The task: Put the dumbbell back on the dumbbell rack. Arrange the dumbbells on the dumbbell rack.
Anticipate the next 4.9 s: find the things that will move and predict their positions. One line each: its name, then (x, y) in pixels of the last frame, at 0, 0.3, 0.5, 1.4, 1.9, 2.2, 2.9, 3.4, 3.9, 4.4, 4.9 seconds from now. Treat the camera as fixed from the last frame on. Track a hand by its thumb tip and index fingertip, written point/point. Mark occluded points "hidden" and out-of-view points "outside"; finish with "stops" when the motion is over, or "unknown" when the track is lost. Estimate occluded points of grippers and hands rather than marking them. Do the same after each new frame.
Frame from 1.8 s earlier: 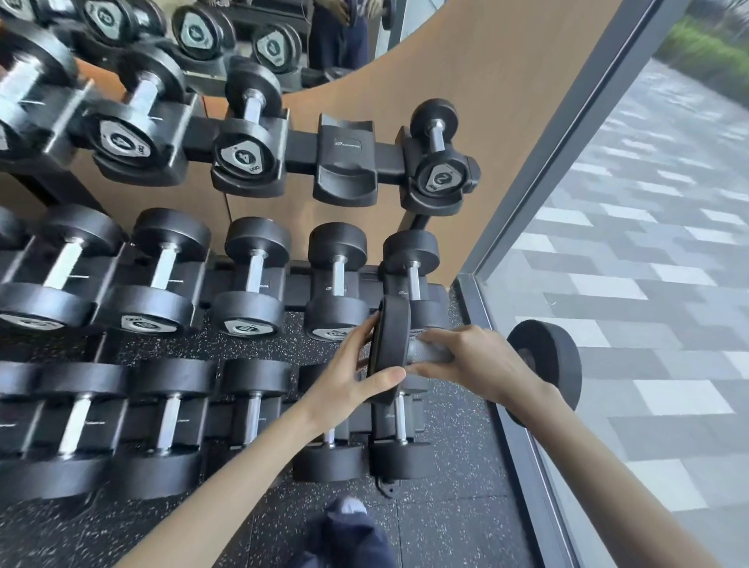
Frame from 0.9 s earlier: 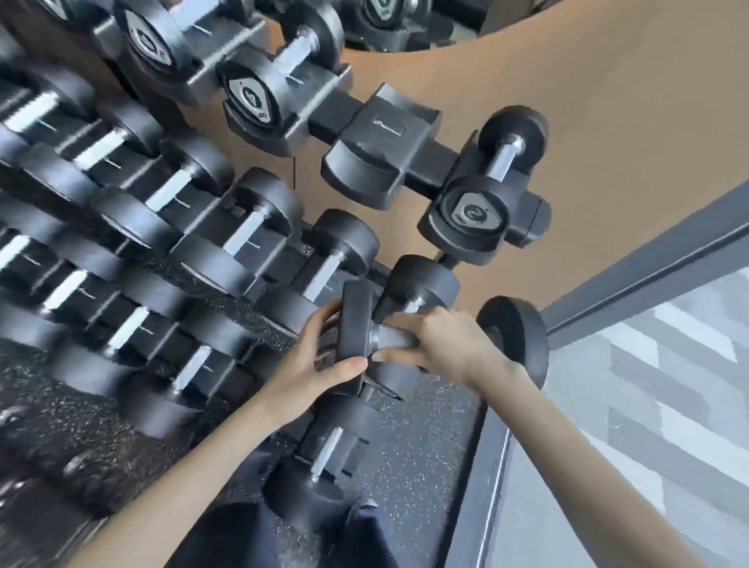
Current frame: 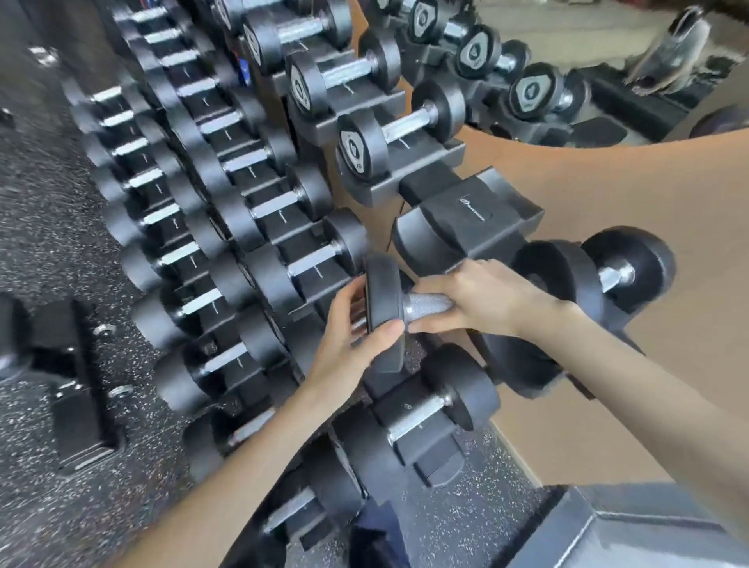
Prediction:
black dumbbell marked 2: (466, 300) (460, 213) (464, 194) (485, 193) stops
left hand: (403, 331)/(381, 276) (418, 236)/(383, 210) (422, 210)/(398, 192) (473, 193)/(431, 205) (450, 266)/(441, 238) (418, 354)/(427, 312) (376, 480)/(403, 422) (327, 436)/(369, 406) (366, 374)/(403, 349) (474, 359)/(497, 311) (493, 322)/(510, 280)
right hand: (410, 332)/(418, 301) (418, 246)/(425, 229) (429, 223)/(429, 211) (463, 217)/(462, 209) (488, 213)/(478, 205) (493, 338)/(494, 315) (432, 555)/(476, 491) (376, 513)/(420, 462) (421, 433)/(461, 395) (544, 364)/(576, 335) (570, 350)/(590, 337)

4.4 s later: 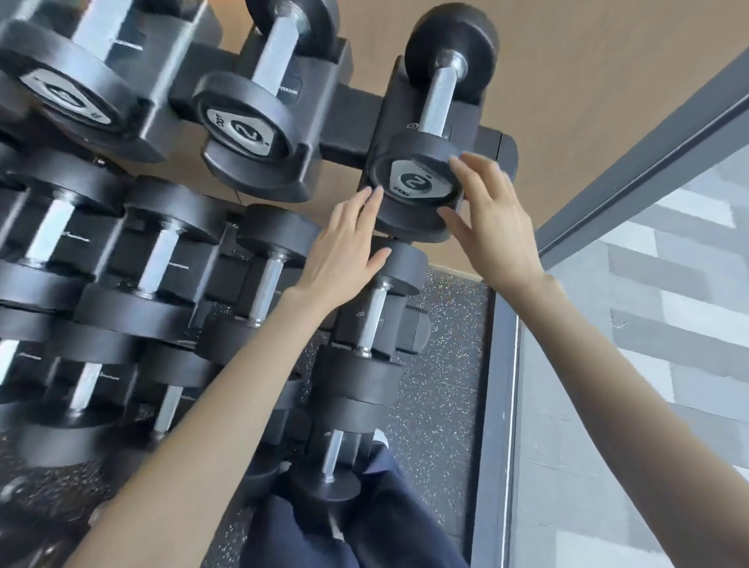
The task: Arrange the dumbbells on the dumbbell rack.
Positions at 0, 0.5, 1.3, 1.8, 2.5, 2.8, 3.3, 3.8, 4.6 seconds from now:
left hand: (385, 246)/(374, 186) (378, 197)/(366, 144) (394, 169)/(395, 137) (390, 169)/(395, 139) (398, 176)/(395, 148) (406, 181)/(407, 145) (382, 181)/(381, 157) (297, 271)/(308, 226) (210, 513)/(218, 438)
right hand: (444, 208)/(454, 161) (455, 177)/(465, 153) (438, 177)/(446, 139) (445, 209)/(462, 191) (461, 197)/(469, 171) (460, 206)/(471, 182) (453, 200)/(458, 171) (406, 286)/(428, 236) (327, 512)/(334, 454)

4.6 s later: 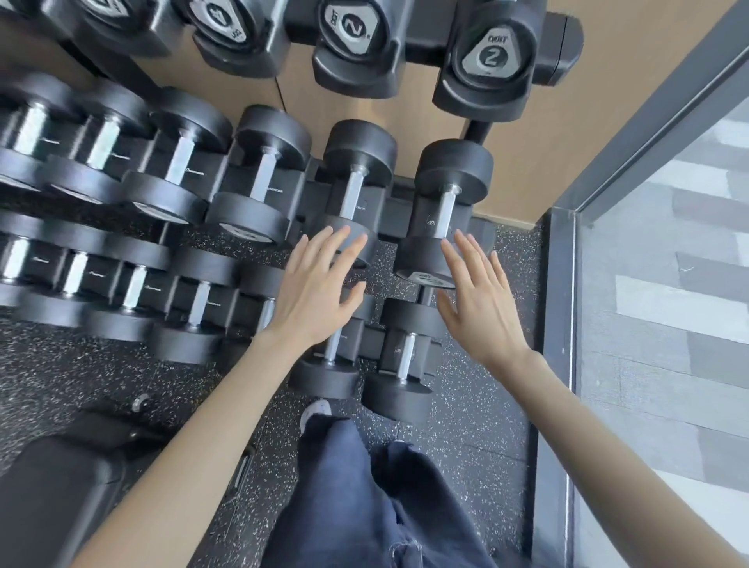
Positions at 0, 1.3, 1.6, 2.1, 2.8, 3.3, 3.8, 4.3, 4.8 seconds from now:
black dumbbell marked 2: (363, 4) (363, 4) outside outside outside stops
left hand: (360, 280)/(357, 239) (313, 52)/(310, 2) (332, 36)/(326, 10) (338, 10)/outside (326, 28)/outside (275, 72)/(276, 23) (213, 199)/(220, 156) (159, 235)/(152, 187) (119, 120)/(121, 70)
right hand: (442, 292)/(447, 243) (371, 25)/outside outside (389, 42)/(399, 22) (381, 32)/(389, 3) (343, 83)/(353, 24) (273, 208)/(274, 152) (215, 241)/(211, 187) (178, 117)/(179, 62)

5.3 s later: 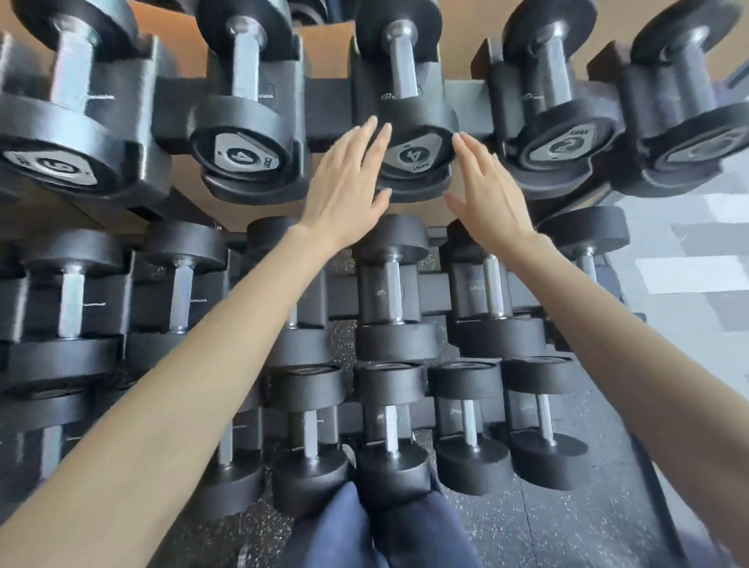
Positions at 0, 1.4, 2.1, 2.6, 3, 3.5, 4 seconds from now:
left hand: (384, 184)/(380, 122) (416, 141)/(409, 91) (382, 140)/(374, 108) (374, 156)/(362, 127) (378, 154)/(365, 118) (380, 162)/(366, 130) (367, 164)/(358, 136)
right hand: (451, 192)/(459, 134) (447, 150)/(450, 91) (433, 136)/(433, 91) (421, 173)/(438, 131) (432, 163)/(440, 135) (442, 151)/(447, 106) (429, 168)/(457, 104)

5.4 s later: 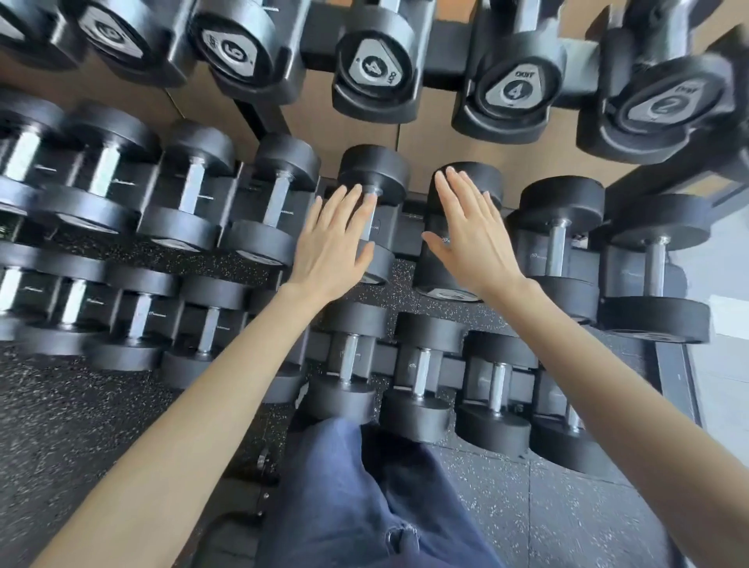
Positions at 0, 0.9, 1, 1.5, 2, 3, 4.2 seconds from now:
black dumbbell marked 4: (389, 6) outside outside outside outside outside outside
left hand: (366, 244)/(367, 196) (360, 47)/outside (359, 42)/outside (345, 61)/(342, 27) (379, 55)/(382, 2) (346, 60)/(337, 35) (323, 74)/(323, 30)
right hand: (432, 233)/(443, 173) (404, 84)/(426, 39) (402, 82)/(422, 46) (402, 56)/(406, 18) (400, 57)/(402, 7) (375, 46)/(392, 13) (381, 91)/(398, 25)

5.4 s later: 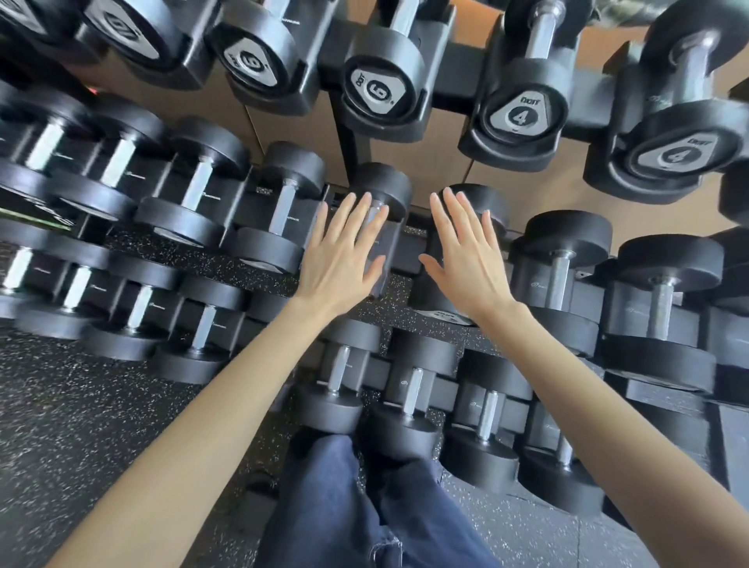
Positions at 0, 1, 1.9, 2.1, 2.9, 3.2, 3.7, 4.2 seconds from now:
left hand: (377, 255)/(378, 208) (374, 77)/(391, 35) (356, 69)/(354, 33) (360, 84)/(356, 61) (371, 84)/(374, 36) (360, 104)/(358, 66) (355, 80)/(371, 32) (349, 90)/(365, 23)
right hand: (428, 257)/(437, 198) (405, 120)/(429, 63) (401, 87)/(405, 37) (406, 93)/(416, 48) (403, 102)/(425, 54) (388, 77)/(402, 30) (393, 97)/(423, 65) (387, 94)/(420, 65)

